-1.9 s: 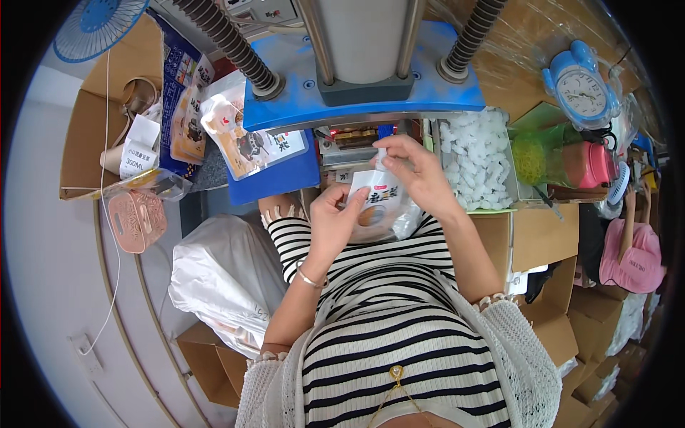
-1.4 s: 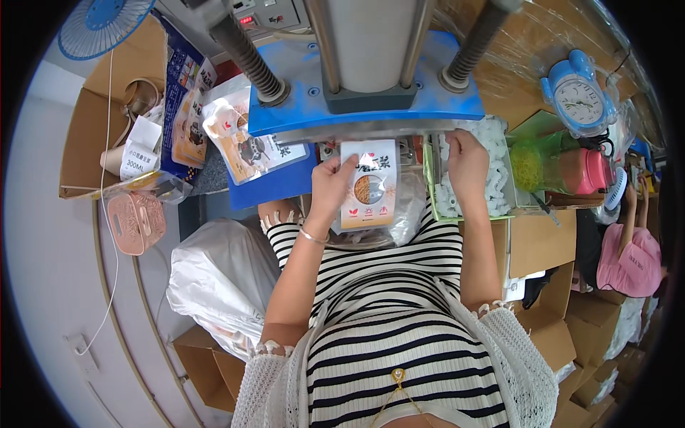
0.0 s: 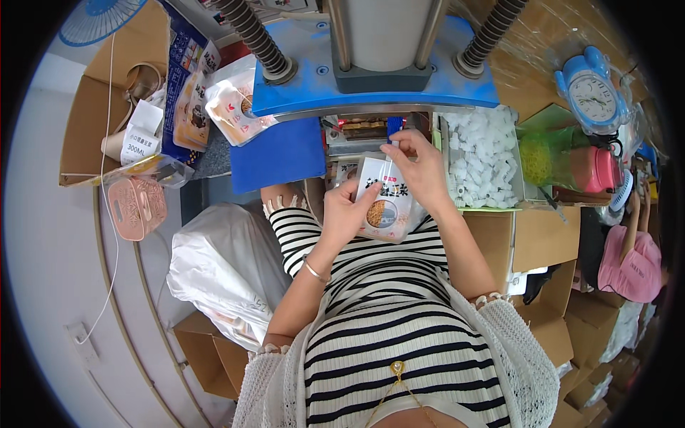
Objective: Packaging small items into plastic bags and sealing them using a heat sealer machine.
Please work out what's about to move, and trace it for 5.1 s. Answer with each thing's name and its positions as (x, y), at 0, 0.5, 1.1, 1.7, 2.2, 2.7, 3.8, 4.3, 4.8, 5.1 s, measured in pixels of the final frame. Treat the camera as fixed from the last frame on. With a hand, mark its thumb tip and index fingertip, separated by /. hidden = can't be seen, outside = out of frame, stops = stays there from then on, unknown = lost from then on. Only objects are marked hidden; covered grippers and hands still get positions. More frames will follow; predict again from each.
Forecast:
printed white and orange pouch: (384, 199) (374, 165) (392, 152) hidden hidden hidden hidden hidden hidden hidden
clear plastic bag of pouches: (353, 187) (353, 187) (360, 195) (356, 192) (351, 204) (350, 204) (358, 188) (362, 196) (348, 195) (341, 189)
left hand: (377, 187)/(379, 186) (360, 151)/(361, 157) (313, 163)/(303, 159) (301, 176)/(296, 178) (288, 205)/(290, 205) (336, 237)/(337, 235) (341, 200)/(341, 192) (344, 181)/(355, 179) (321, 170)/(324, 170) (284, 177)/(287, 176)
right hand: (386, 153)/(391, 139) (400, 208)/(399, 204) (416, 152)/(421, 139) (429, 148)/(428, 141) (424, 220)/(431, 219) (343, 219)/(334, 203) (343, 192)/(340, 189) (354, 202)/(350, 192) (350, 178)/(350, 172) (359, 191)/(362, 190)

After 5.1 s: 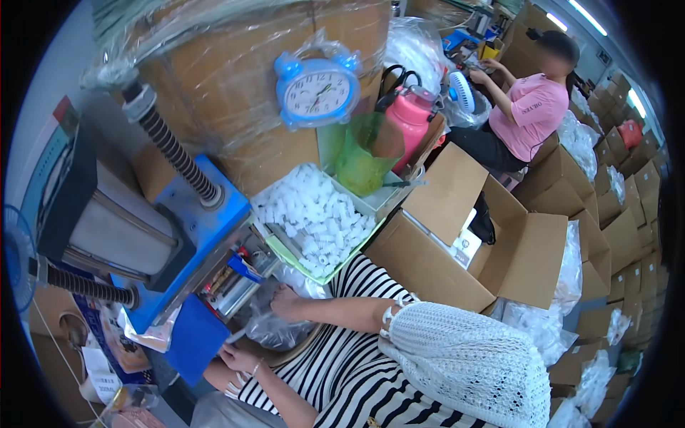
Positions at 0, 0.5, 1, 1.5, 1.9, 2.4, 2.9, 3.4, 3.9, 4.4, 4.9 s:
clear plastic bag of pouches: (268, 321) (267, 315) (268, 312) (283, 310) (276, 318) (283, 321) (293, 340) outside outside (484, 397) hidden
left hand: (220, 345)/(222, 342) (249, 326)/(249, 325) (249, 323)/(251, 319) (268, 302)/(277, 305) (263, 307)/(268, 306) (302, 321)/(305, 323) (316, 366)/(325, 361) (276, 427)/(219, 427) outside (477, 413)/(468, 420) (315, 420)/(313, 419)
right hand: (282, 311)/(284, 307) (255, 327)/(256, 327) (257, 320)/(260, 327) (280, 306)/(273, 304) (287, 317)/(280, 319) (259, 281)/(257, 276) (271, 301)/(272, 297) (282, 378)/(268, 377) outside (297, 418)/(289, 419) (318, 319)/(309, 315)

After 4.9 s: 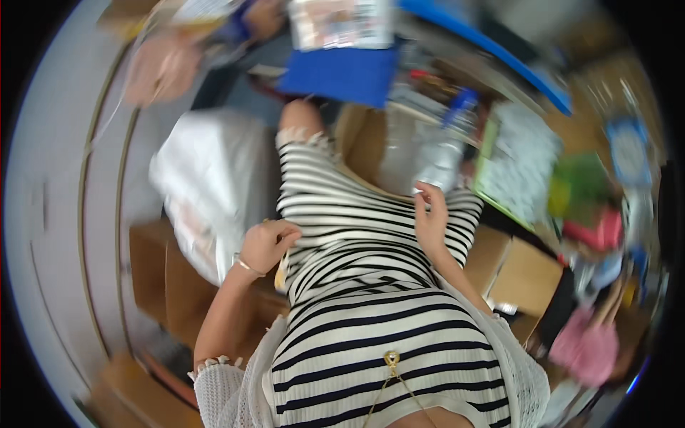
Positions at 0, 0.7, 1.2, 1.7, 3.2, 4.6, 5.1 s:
empty clear plastic bag: hidden (431, 165) (434, 170) (435, 172) (411, 158) (399, 162) (395, 165)
left hand: (299, 236)/(297, 233) (430, 197)/(438, 168) (432, 192)/(439, 170) (446, 160)/(443, 159) (351, 129)/(357, 121) (374, 83)/(364, 79) (379, 183)/(385, 170)
right hand: (418, 197)/(418, 186) (465, 148)/(473, 139) (483, 172)/(476, 165) (443, 172)/(445, 171) (480, 174)/(474, 167) (481, 125)/(493, 116) (398, 164)/(398, 144)

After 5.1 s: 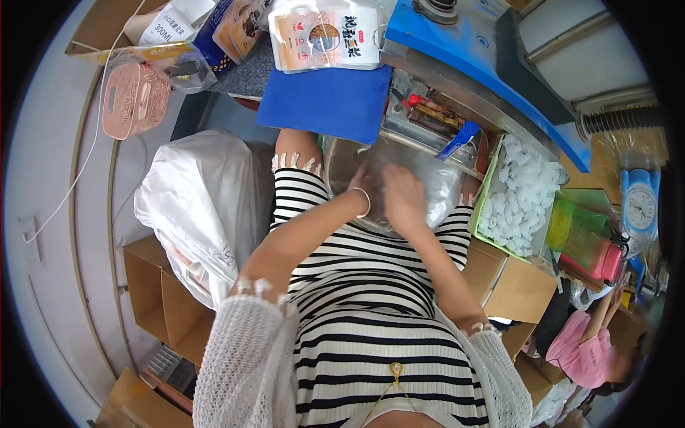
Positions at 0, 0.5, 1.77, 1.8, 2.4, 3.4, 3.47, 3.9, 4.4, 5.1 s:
empty clear plastic bag: (385, 187) (398, 177) stops
stack of printed pouches: hidden hidden (162, 298) (157, 293) (387, 228) (363, 227) (367, 230) (338, 245) (340, 245) (332, 251)
left hand: (369, 206)/(375, 189) (361, 199)/(364, 184) (158, 299)/(163, 298) (150, 305)/(156, 299) (381, 215)/(393, 228) (338, 215)/(357, 211) (341, 223)/(356, 213) (311, 245)/(311, 233) (311, 246)/(315, 232) (302, 248)/(318, 227)
right hand: (388, 191)/(387, 169) (392, 178)/(392, 177) (348, 224)/(344, 217) (346, 230)/(342, 224) (384, 269)/(401, 243) (500, 257)/(503, 236) (442, 260)/(433, 246) (362, 250)/(357, 245) (369, 246)/(363, 245) (360, 259)/(354, 254)

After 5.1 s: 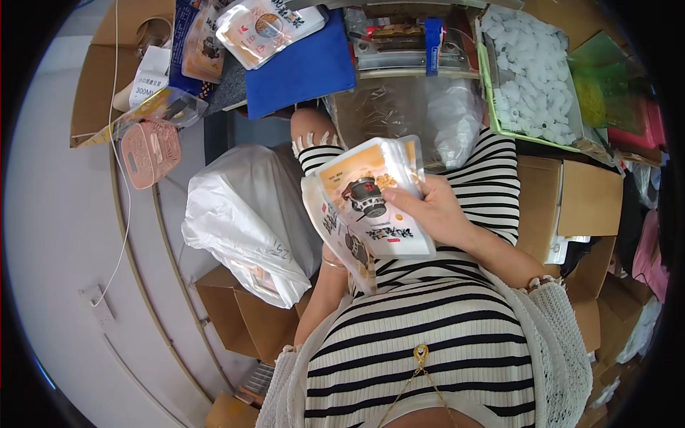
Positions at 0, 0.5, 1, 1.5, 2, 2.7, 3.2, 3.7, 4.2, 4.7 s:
stack of printed pouches: (364, 205) (355, 174) (371, 185) (357, 210) (353, 222) (354, 210) (342, 220) (333, 222) (319, 206) (329, 222)
left hand: (338, 215)/(349, 190) (290, 197)/(293, 181) (333, 210)/(339, 187) (316, 202)/(330, 191) (346, 208)/(355, 191) (340, 217)/(301, 192) (345, 233)/(304, 219) (339, 231)/(306, 226) (323, 213)/(293, 208) (333, 226)/(314, 219)
right hand: (385, 199)/(380, 197) (410, 138)/(399, 139) (394, 132)/(388, 135) (376, 219)/(353, 205) (358, 218)/(337, 173) (369, 193)/(365, 181) (373, 198)/(363, 185) (342, 233)/(336, 198) (316, 209)/(333, 182) (341, 224)/(344, 196)

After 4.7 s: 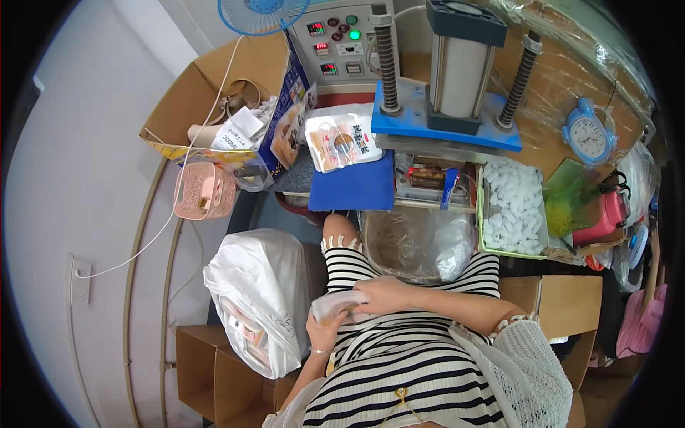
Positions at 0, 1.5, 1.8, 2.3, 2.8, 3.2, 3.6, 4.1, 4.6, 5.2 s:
stack of printed pouches: (342, 307) (345, 299) (347, 294) (363, 299) (323, 198) (344, 162) stops
printed white and orange pouch: hidden hidden hidden hidden hidden hidden hidden (346, 167) (371, 202) (433, 235)
small white plastic spout: hidden hidden hidden hidden hidden hidden hidden hidden (500, 203) (446, 199)
left hand: (344, 311)/(328, 303) (339, 305)/(327, 297) (337, 305)/(322, 293) (350, 310)/(335, 298) (312, 210)/(300, 202) (332, 166)/(314, 156) (361, 180)/(356, 153) (383, 206)/(372, 179) (386, 211)/(381, 207) (431, 229)/(432, 231)
right hand: (354, 308)/(360, 289) (353, 299)/(348, 264) (571, 308)/(415, 384) (558, 421)/outside (421, 286)/(418, 290) (495, 219)/(494, 211) (495, 209)/(494, 195) (496, 208)/(493, 199) (500, 208)/(502, 195) (448, 201)/(446, 187)

